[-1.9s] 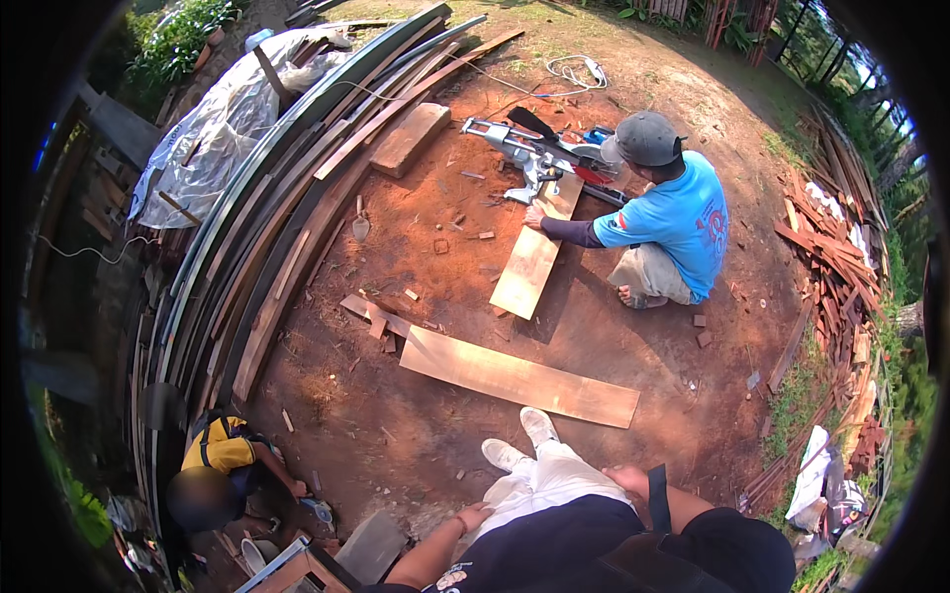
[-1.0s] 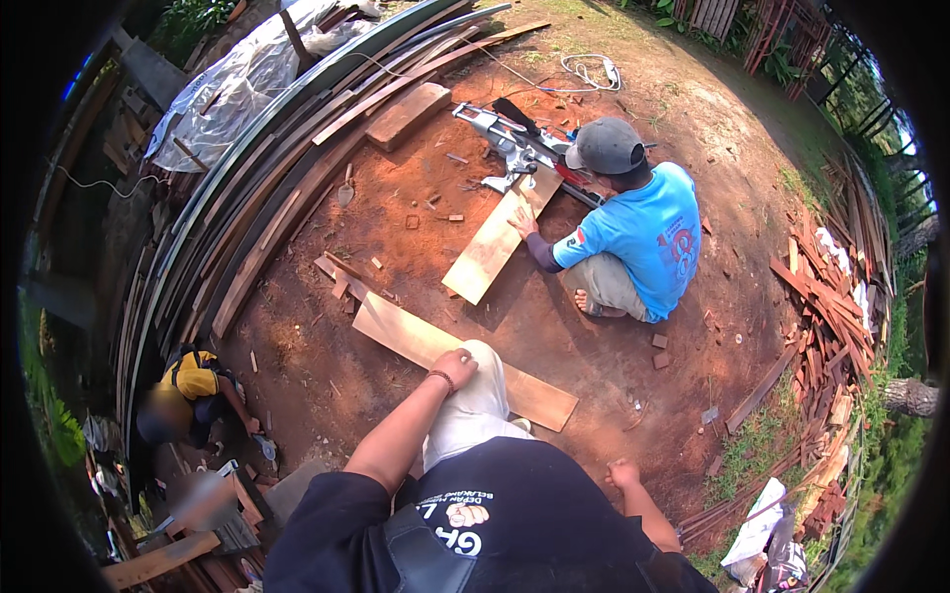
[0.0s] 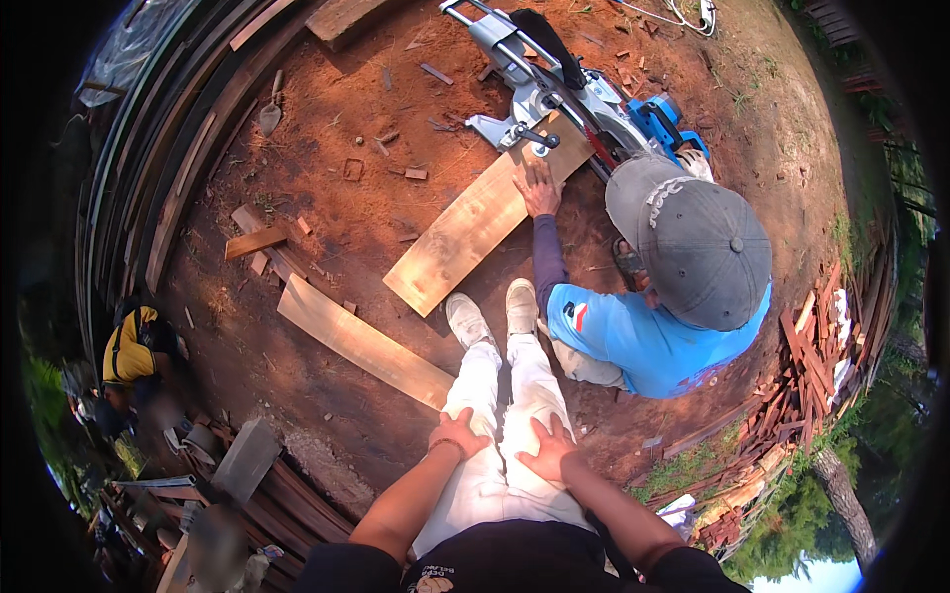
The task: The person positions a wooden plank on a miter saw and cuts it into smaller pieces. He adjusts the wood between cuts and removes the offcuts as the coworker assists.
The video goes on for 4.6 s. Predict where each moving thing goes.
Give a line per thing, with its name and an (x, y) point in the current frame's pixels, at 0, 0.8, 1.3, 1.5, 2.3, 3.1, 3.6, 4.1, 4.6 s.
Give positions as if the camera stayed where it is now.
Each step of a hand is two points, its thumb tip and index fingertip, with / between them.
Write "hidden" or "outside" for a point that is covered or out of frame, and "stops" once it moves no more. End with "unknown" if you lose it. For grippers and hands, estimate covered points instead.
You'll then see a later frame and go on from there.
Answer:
left hand: (489, 442)/(467, 409) (501, 433)/(480, 416) (497, 433)/(479, 417) (497, 433)/(480, 417) (498, 430)/(482, 418) stops
right hand: (521, 454)/(539, 415) (540, 442)/(550, 408) stops

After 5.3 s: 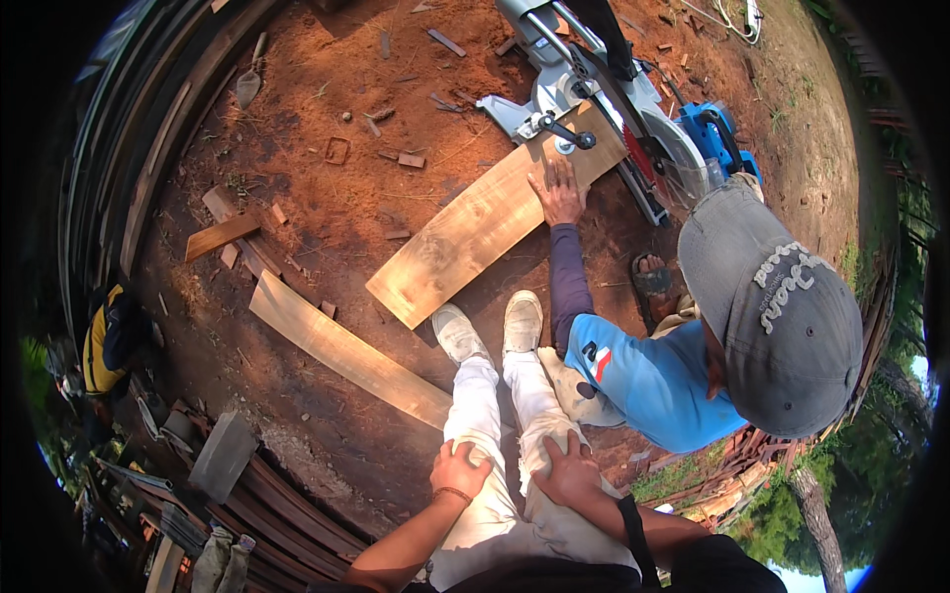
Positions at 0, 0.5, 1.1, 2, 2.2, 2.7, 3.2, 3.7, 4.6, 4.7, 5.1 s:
left hand: (488, 463)/(471, 445) (489, 463)/(472, 445) (491, 462)/(474, 445) (491, 464)/(474, 445) (488, 457)/(472, 438) (534, 501)/(531, 494) (635, 450)/(629, 448) (589, 254)/(568, 219) (565, 204)/(550, 151) (566, 202)/(552, 150) unknown
right hand: (535, 474)/(550, 436) (534, 475)/(550, 437) (523, 429)/(529, 407) (576, 348)/(590, 331) (570, 414)/(585, 402) (660, 359)/(664, 360) (665, 267)/(669, 266) (606, 162)/(617, 154) (577, 144)/(594, 132) (581, 143)/(601, 136) (592, 136)/(589, 125)

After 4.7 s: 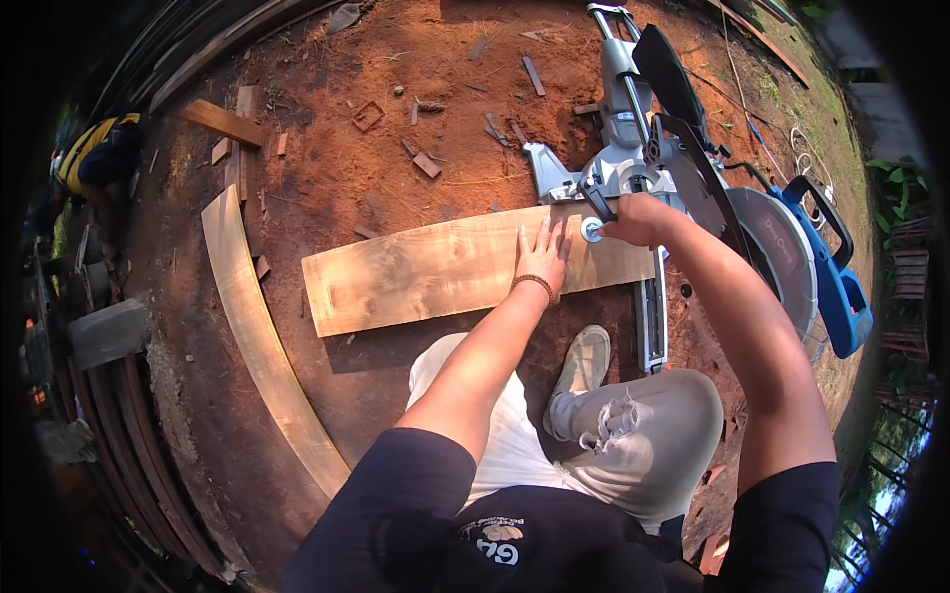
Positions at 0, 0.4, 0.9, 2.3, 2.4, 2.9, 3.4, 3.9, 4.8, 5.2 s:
blue and silver miter saw: (770, 261) (770, 261) (770, 261) (770, 261) (770, 261) (770, 261) (769, 275) (706, 287) (711, 282) (772, 260)
right hand: (605, 231)/(630, 235) (621, 230)/(623, 219) (618, 233)/(628, 220) (610, 283)/(616, 290) (596, 250)/(604, 249) (612, 294)/(616, 263) (842, 292)/(844, 278) (746, 353)/(755, 338) (758, 353)/(765, 340) (849, 331)/(867, 300)

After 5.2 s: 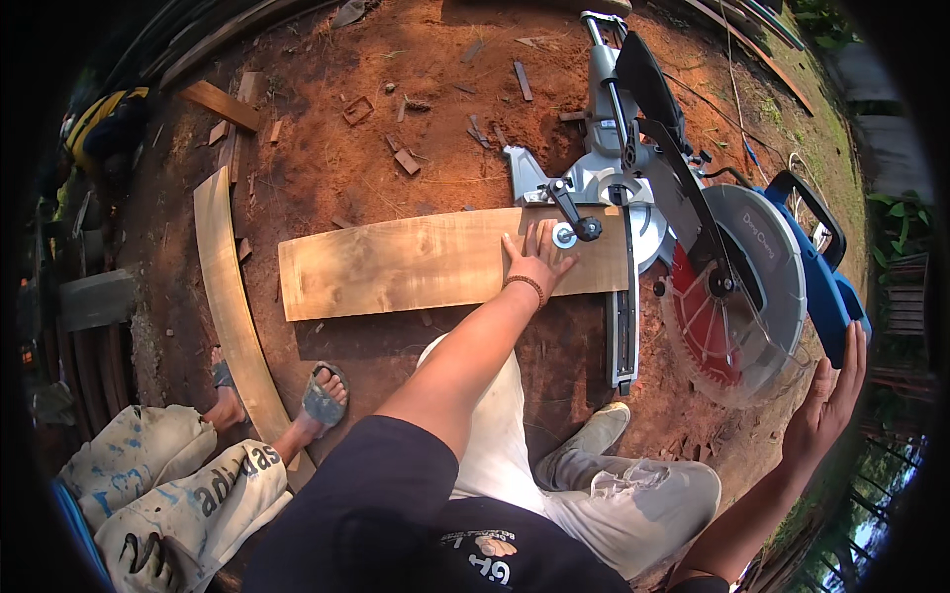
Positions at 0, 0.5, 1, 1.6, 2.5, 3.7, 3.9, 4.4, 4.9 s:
blue and silver miter saw: (747, 279) (758, 258) (758, 258) (758, 258) (758, 258) (683, 307) (683, 306) (682, 304) (738, 259)
right hand: (827, 358)/(850, 326) (635, 255)/(602, 248) (645, 213)/(603, 206) (612, 283)/(589, 259) (565, 299)/(547, 311) (710, 395)/(729, 366) (708, 394)/(728, 365) (711, 394)/(730, 364) (774, 380)/(806, 342)

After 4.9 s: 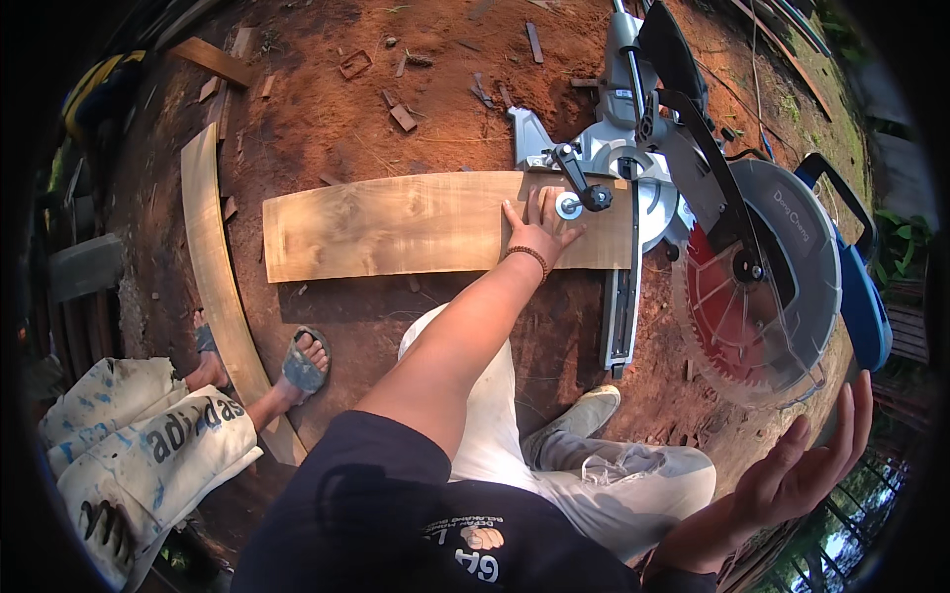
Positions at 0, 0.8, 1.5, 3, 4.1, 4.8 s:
blue and silver miter saw: (764, 265) (764, 265) (764, 265) (764, 265) (784, 269) (748, 285)
right hand: (787, 395)/(826, 359) (590, 200)/(608, 190) (589, 203)/(612, 191) (581, 199)/(609, 194) (856, 312)/(860, 308) (816, 344)/(820, 337)

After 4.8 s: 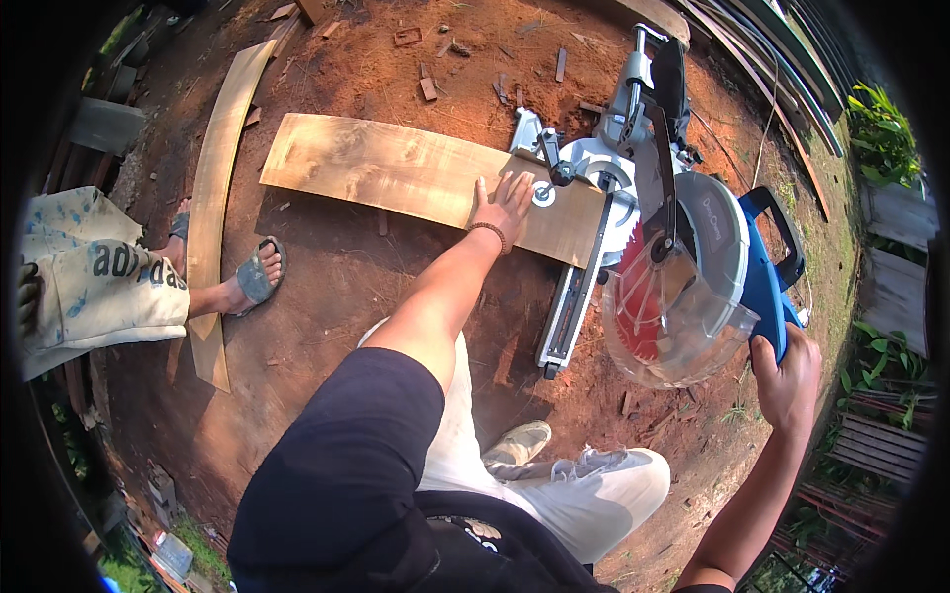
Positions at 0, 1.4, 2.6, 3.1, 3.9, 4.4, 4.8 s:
blue and silver miter saw: (687, 264) (664, 311) (630, 315) (630, 311) (635, 291) (635, 281) (636, 272)
right hand: (760, 338)/(765, 340) (704, 410)/(709, 409) (630, 407)/(646, 398) (629, 401)/(645, 393) (634, 381)/(650, 373) (638, 371)/(652, 365) (642, 362)/(654, 357)

